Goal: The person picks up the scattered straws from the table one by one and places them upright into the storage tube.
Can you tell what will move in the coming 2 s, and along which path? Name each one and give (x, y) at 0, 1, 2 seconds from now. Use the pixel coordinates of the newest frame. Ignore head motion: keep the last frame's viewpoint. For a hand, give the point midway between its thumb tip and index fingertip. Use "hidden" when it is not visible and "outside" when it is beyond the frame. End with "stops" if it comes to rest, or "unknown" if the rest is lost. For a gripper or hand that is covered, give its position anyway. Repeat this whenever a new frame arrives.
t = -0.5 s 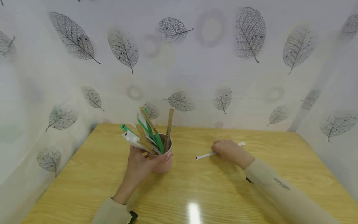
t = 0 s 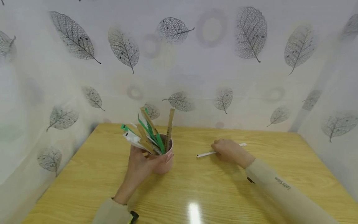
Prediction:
white paper-wrapped straw: (222, 151) (177, 118) (165, 144)
right hand: (217, 152) (178, 121) (166, 148)

